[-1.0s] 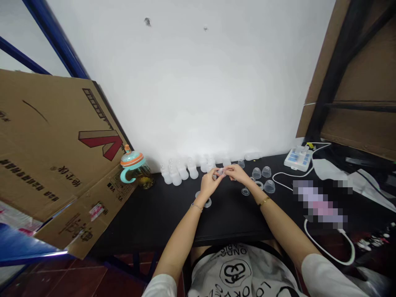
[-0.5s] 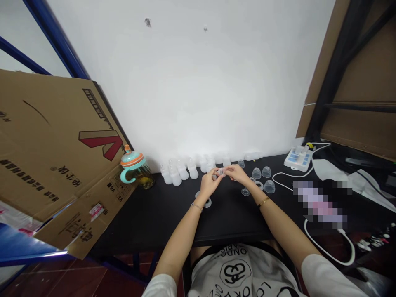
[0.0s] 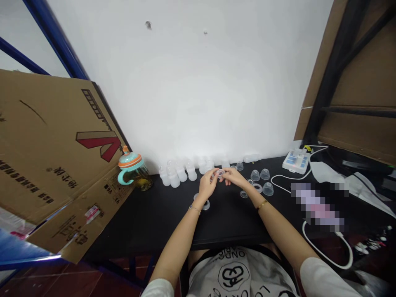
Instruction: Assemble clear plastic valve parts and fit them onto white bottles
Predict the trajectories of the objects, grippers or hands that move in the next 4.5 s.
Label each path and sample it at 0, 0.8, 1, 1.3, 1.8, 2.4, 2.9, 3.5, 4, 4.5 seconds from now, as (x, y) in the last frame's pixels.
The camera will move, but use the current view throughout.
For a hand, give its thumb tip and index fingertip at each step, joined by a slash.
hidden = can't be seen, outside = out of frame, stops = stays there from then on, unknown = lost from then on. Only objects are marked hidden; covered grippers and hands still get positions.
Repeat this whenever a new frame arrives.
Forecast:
right hand: (220, 176)/(217, 175) (217, 175)/(222, 181) (217, 174)/(222, 180) (217, 174)/(221, 180) (218, 176)/(223, 180) (218, 177)/(221, 181) (218, 174)/(215, 172) (216, 173)/(213, 175) stops

